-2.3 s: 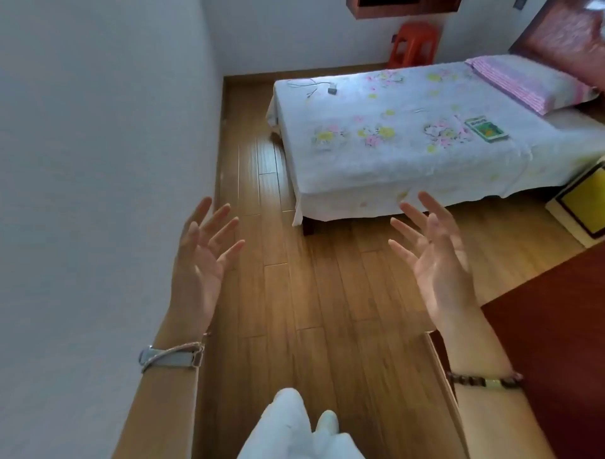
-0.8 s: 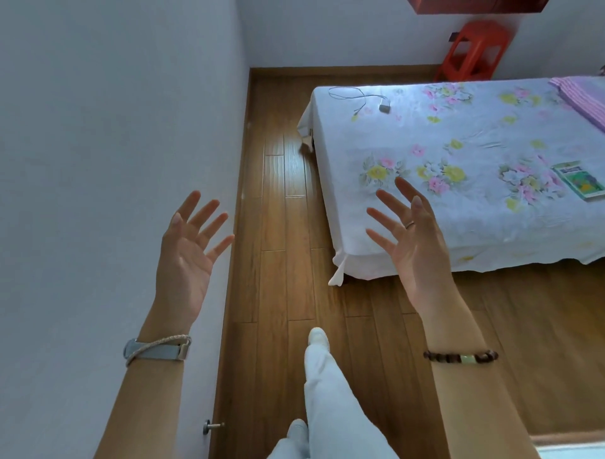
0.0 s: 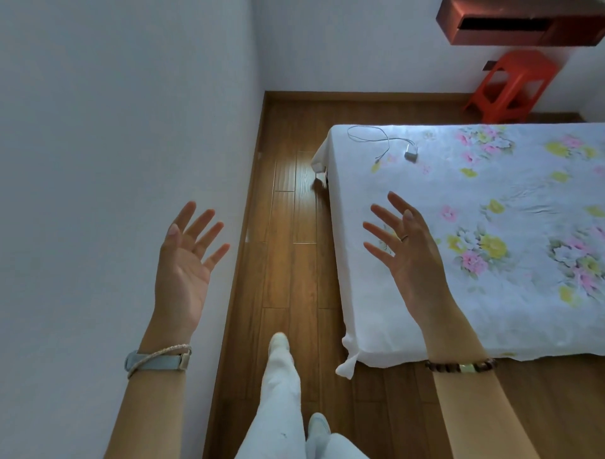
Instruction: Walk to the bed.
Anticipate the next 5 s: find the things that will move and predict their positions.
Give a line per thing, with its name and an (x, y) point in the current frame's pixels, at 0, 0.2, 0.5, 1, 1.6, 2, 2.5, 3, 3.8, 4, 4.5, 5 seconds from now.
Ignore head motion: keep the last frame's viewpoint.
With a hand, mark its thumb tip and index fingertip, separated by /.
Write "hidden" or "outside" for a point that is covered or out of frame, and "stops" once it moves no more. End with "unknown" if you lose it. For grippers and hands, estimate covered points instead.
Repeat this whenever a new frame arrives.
left hand: (177, 225)/(197, 202) (185, 171)/(203, 156) (191, 106)/(208, 98) (220, 56)/(233, 53) outside outside outside outside outside outside outside outside
right hand: (403, 211)/(386, 193) (380, 165)/(368, 153) (344, 104)/(338, 98) (343, 54)/(339, 53) (350, 5)/(346, 6) outside outside outside outside outside outside outside

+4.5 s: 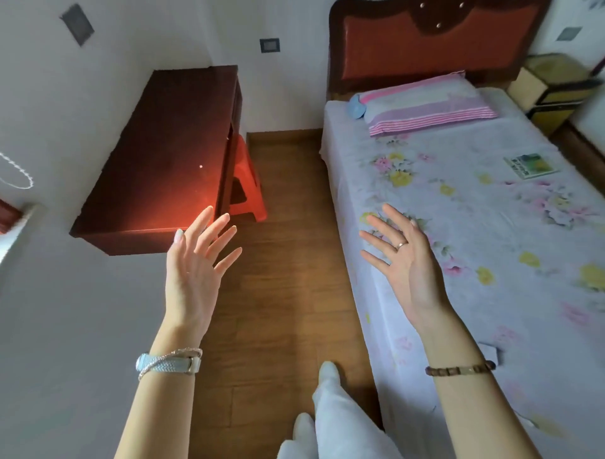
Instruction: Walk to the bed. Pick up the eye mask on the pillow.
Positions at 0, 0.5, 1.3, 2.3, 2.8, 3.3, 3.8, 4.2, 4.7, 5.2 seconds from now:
light blue eye mask: (355, 106) (355, 106) (355, 106) (355, 106) (355, 106) (355, 106) (354, 105) (353, 118) (355, 96) (373, 41)
left hand: (185, 227)/(215, 207) (258, 110)/(274, 108) (281, 24)/(292, 33) outside (339, 9)/(344, 17) (349, 40)/(352, 45) (345, 92)/(348, 91) (348, 102)/(350, 100) (349, 80)/(350, 78) (361, 27)/(362, 32)
right hand: (409, 219)/(381, 205) (414, 123)/(395, 116) (388, 52)/(378, 46) (384, 16)/(378, 17) (391, 27)/(386, 29) (380, 53)/(379, 56) (362, 93)/(366, 95) (358, 110)/(363, 111) (365, 92)/(365, 86) (386, 22)/(386, 13)

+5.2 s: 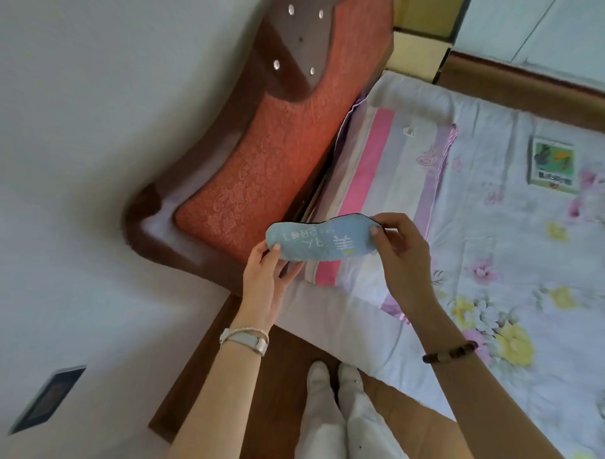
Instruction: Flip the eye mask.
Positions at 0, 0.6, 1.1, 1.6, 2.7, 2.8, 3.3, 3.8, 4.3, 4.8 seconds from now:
light blue eye mask: (322, 239) (332, 253) (347, 255) (371, 262) (387, 287) (391, 274) (395, 273) (398, 276) (421, 275) (400, 255)
left hand: (279, 245)/(278, 238) (322, 245)/(331, 240) (306, 226)/(342, 222) (334, 230)/(377, 238) (344, 233)/(377, 249) (362, 242)/(382, 255) (388, 265)/(388, 259) (410, 293)/(392, 264) (427, 279)/(409, 260) (409, 235)/(392, 221)
right hand: (375, 229)/(373, 222) (375, 254)/(359, 250) (379, 282)/(366, 276) (375, 229)/(363, 226) (393, 274)/(400, 268) (402, 258)/(413, 254) (424, 258)/(429, 253) (429, 262)/(434, 251) (447, 267)/(451, 262) (435, 259)/(441, 246)

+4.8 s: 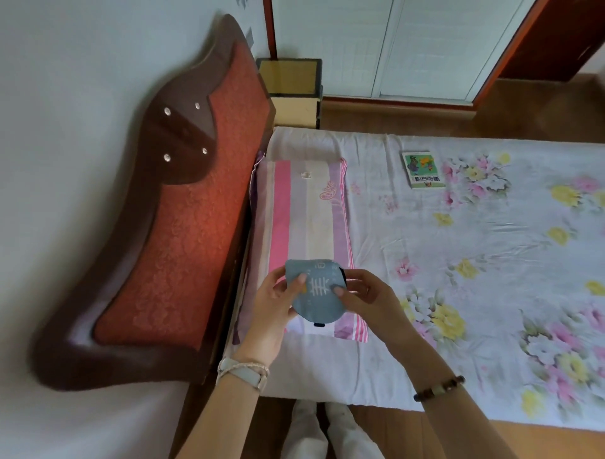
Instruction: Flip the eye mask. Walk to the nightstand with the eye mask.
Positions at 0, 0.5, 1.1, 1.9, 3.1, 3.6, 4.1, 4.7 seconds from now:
light blue eye mask: (317, 291) (356, 294) outside outside outside outside outside outside
left hand: (307, 278)/(297, 267) (334, 263)/(345, 260) (602, 369)/outside outside outside outside outside outside
right hand: (335, 289)/(337, 276) (397, 282)/(376, 276) outside outside outside outside outside outside

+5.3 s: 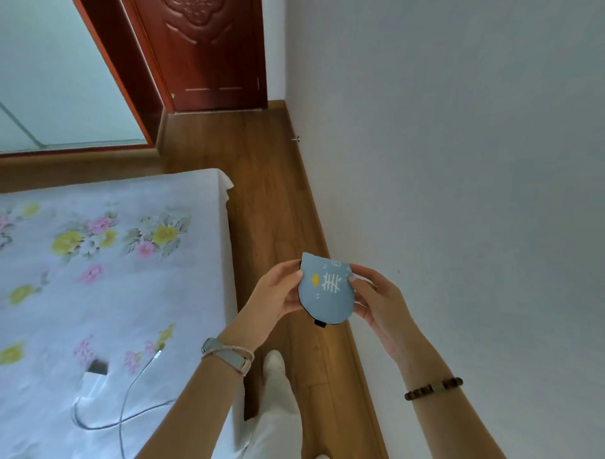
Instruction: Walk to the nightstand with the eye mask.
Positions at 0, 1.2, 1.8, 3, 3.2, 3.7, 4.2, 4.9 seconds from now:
light blue eye mask: (326, 289) (256, 98) (225, 63) (158, 27) (148, 31) (85, 24) (19, 19) outside
left hand: (301, 273)/(305, 264) (238, 89)/(238, 90) (208, 57)/(211, 58) (145, 24)/(144, 32) (135, 28)/(134, 35) (72, 23)/(70, 29) (4, 17)/(2, 24) outside
right hand: (351, 280)/(345, 269) (266, 87)/(263, 87) (232, 51)/(230, 54) (159, 16)/(155, 18) (147, 20)/(143, 23) (81, 12)/(77, 16) (14, 9)/(8, 10) outside

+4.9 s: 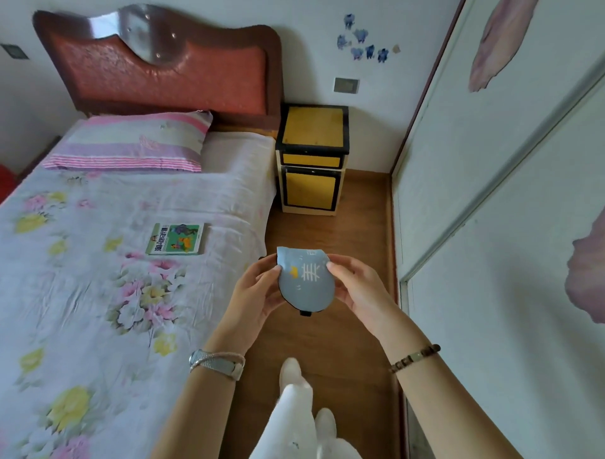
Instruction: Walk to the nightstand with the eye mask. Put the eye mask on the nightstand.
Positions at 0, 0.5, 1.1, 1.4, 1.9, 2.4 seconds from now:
light blue eye mask: (305, 279) (293, 182) (290, 127) (298, 98) (299, 102) (304, 123)
left hand: (278, 269)/(283, 258) (272, 175)/(279, 170) (273, 122)/(279, 118) (282, 94)/(287, 92) (287, 100)/(289, 100) (296, 121)/(299, 121)
right hand: (328, 265)/(324, 258) (309, 171)/(306, 170) (304, 115)/(302, 117) (310, 87)/(307, 90) (307, 90)/(304, 96) (314, 116)/(308, 121)

